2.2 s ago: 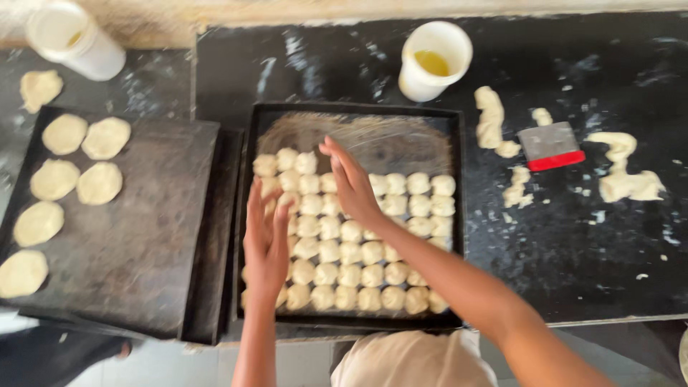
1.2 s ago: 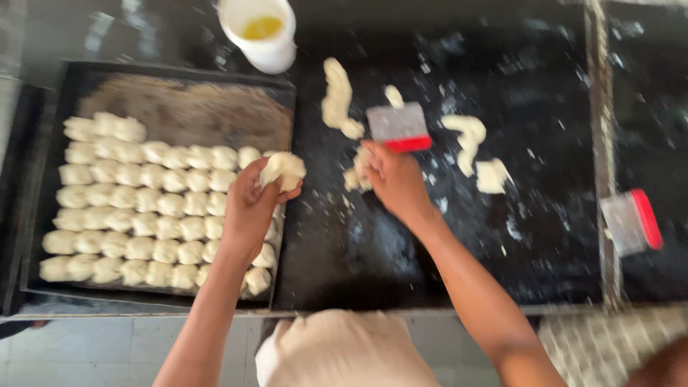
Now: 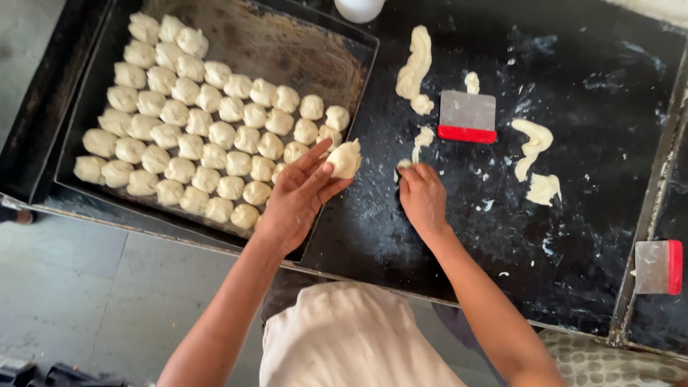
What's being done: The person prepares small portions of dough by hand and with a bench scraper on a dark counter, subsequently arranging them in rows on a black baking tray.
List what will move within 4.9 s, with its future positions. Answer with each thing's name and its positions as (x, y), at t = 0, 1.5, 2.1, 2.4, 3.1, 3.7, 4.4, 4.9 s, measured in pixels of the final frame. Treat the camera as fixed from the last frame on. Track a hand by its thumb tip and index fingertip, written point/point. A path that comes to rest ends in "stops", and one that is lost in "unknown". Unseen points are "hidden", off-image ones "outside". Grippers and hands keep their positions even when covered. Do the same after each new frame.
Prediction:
small dough portion: (344, 159) (348, 181) (324, 159) (294, 145) (204, 127) (233, 48) stops
elongated dough portion: (414, 62) (414, 62) (414, 62) (414, 62) (414, 62) (414, 62) (439, 67) (457, 130)
left hand: (328, 165)/(334, 141) (342, 188)/(357, 169) (324, 167)/(330, 150) (290, 152)/(289, 123) (158, 107)/(167, 79) (213, 150)/(199, 115) (387, 184)/(395, 153) (409, 134)/(397, 115)
right hand: (403, 175)/(400, 165) (353, 183)/(359, 166) (368, 192)/(386, 155) (304, 161)/(294, 152) (190, 127)/(182, 92) (351, 126)/(348, 118) (404, 98)/(433, 70) (450, 154)/(445, 130)

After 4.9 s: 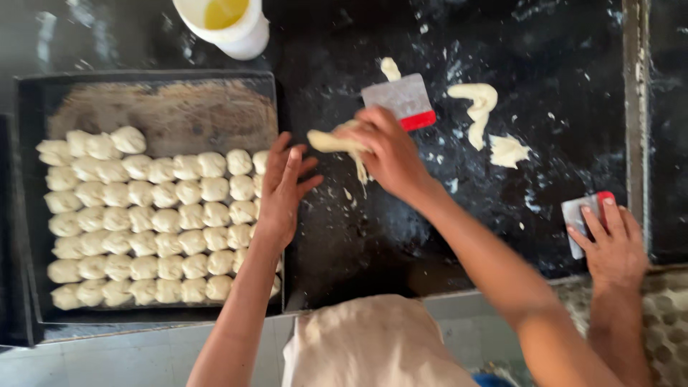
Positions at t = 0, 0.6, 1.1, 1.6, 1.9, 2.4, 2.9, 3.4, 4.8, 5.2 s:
metal bench scraper with red handle: (400, 103) (400, 103) (384, 103) (464, 165) (455, 131) (393, 104) stops
elongated dough portion: (339, 141) (402, 180) (384, 196) (362, 184) (319, 158) (239, 202) (246, 219) (251, 232) (144, 141) (116, 127)
flat dough portion: hidden hidden hidden (397, 179) (397, 179) (397, 179) (397, 179) (397, 179) (397, 179) (346, 164)
left hand: (302, 157)/(293, 137) (387, 194)/(395, 168) (362, 209)/(364, 188) (363, 205)/(370, 185) (319, 170)/(322, 152) (259, 201)/(259, 179) (268, 220)/(263, 202) (259, 214)/(266, 210) (171, 141)/(159, 124) (285, 209)/(281, 175)
right hand: (364, 153)/(345, 135) (375, 228)/(402, 175) (385, 112)/(379, 92) (449, 156)/(467, 148) (458, 111)/(483, 95) (265, 211)/(261, 195) (279, 219)/(276, 200) (283, 217)/(275, 197) (309, 217)/(313, 203) (351, 169)/(340, 146)

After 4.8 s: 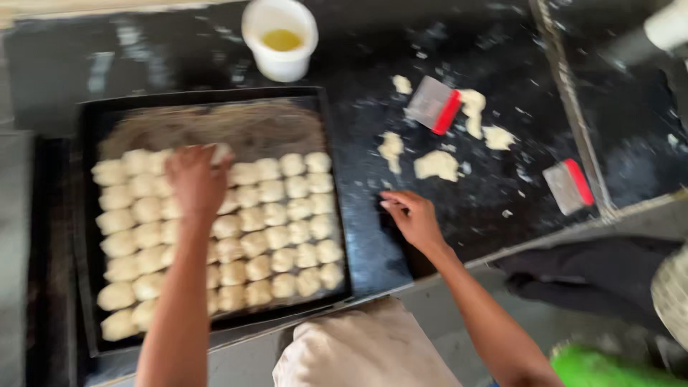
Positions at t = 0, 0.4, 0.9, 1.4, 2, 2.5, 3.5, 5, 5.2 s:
elongated dough portion: (218, 154) (207, 134) stops
flat dough portion: (436, 166) (399, 153) (366, 152) (368, 169) (341, 204) (295, 207) hidden hidden hidden
small dough portion: hidden hidden (448, 158) (448, 158) (448, 158) (448, 158) (425, 129) (391, 126) (409, 131)
left hand: (231, 155)/(217, 142) (381, 185)/(381, 153) (365, 152)/(371, 143) (375, 177)/(371, 165) (344, 209)/(331, 189) (295, 223)/(291, 189) (320, 150)/(318, 131) (381, 142)/(375, 123) (386, 154)/(383, 133)
right hand: (383, 198)/(382, 187) (416, 150)/(407, 132) (388, 178)/(387, 146) (389, 172)/(382, 163) (354, 204)/(348, 193) (299, 213)/(289, 192) (417, 137)/(419, 125) (393, 143)/(384, 139) (400, 148)/(395, 128)

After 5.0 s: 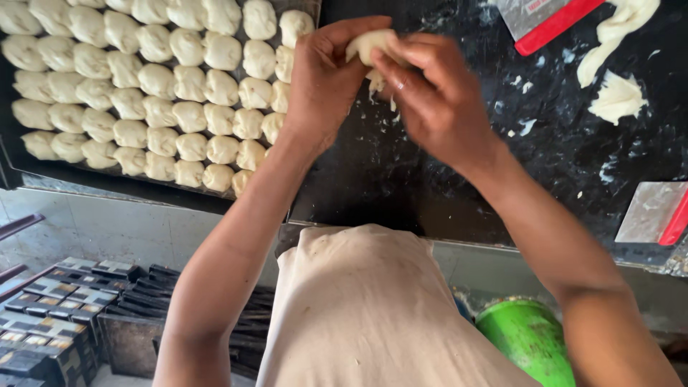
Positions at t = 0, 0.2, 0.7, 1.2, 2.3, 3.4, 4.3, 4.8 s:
small dough portion: (373, 46) (388, 67) (344, 78) (219, 88) outside stops
curved dough portion: (615, 32) (615, 32) (615, 32) (615, 32) hidden (403, 70) (347, 91) (340, 94)
left hand: (383, 59)/(390, 21) (372, 86)/(387, 47) (329, 97)/(334, 47) (224, 109)/(209, 43) (384, 97)/(391, 42) (399, 82)/(410, 38) (342, 122)/(337, 91) (320, 110)/(342, 74)
right hand: (390, 71)/(374, 59) (389, 87)/(390, 49) (350, 131)/(347, 102) (221, 115)/(197, 52) (623, 41)/(630, 45) (409, 107)/(414, 44) (365, 100)/(352, 53) (359, 98)/(350, 62)

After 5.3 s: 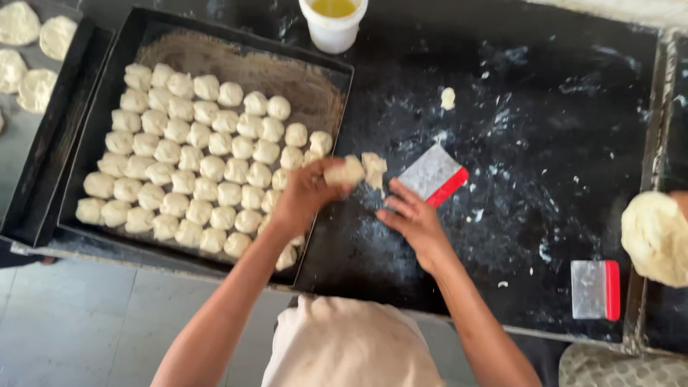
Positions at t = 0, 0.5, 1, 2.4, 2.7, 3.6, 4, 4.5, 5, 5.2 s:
metal bench scraper with red handle: (433, 177) (433, 177) (433, 177) (433, 177) (433, 177) (433, 177) (433, 177) (451, 169) (452, 229) (506, 260)
curved dough portion: (344, 172) (339, 178) (337, 92) (319, 112) stops
ragged dough scrap: (374, 169) (374, 169) hidden (368, 194) (367, 193) (328, 185) (299, 163) (343, 119) stops
left hand: (345, 187)/(345, 167) (326, 185)/(330, 168) (254, 165)/(261, 149) (359, 166)/(326, 125) (357, 188)/(363, 173) (313, 192)/(329, 170) (289, 177)/(289, 134) (291, 175)/(295, 150) (347, 202)/(342, 167) (343, 195)/(336, 162)
right hand: (382, 217)/(390, 184) (342, 213)/(330, 204) (327, 107)/(317, 94) (373, 195)/(368, 169) (373, 204)/(370, 188) (314, 212)/(310, 197) (289, 187)/(296, 156) (407, 173)/(448, 145) (476, 223)/(496, 211) (521, 257)/(545, 242)

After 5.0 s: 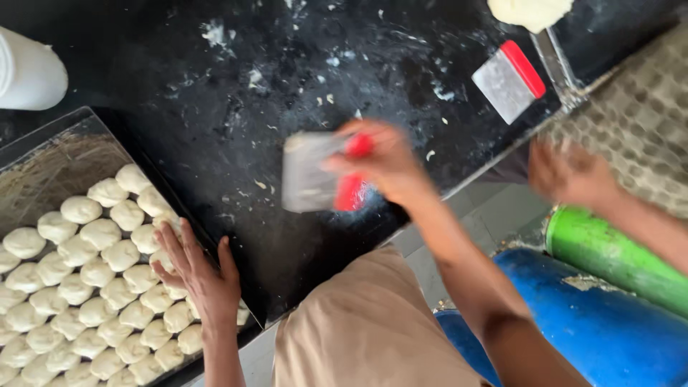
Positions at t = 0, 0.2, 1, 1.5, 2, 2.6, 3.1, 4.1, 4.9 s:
metal bench scraper with red handle: (326, 172) (401, 144) (398, 150) (262, 216) (477, 35) (358, 114) (297, 63) outside (467, 78)
left hand: (222, 237)/(177, 218) (213, 234)/(169, 219) (203, 238)/(167, 221) (216, 239)/(178, 227) (204, 231)/(170, 221) (207, 221)/(182, 214) (189, 228)/(170, 221) (188, 223)/(154, 224) (194, 227)/(157, 226)
right hand: (336, 150)/(343, 117) (406, 134)/(414, 97) (396, 157)/(399, 147) (269, 216)/(277, 201) (456, 29)/(466, 6) (357, 109)/(360, 95) (292, 69)/(290, 38) outside (461, 75)/(476, 51)

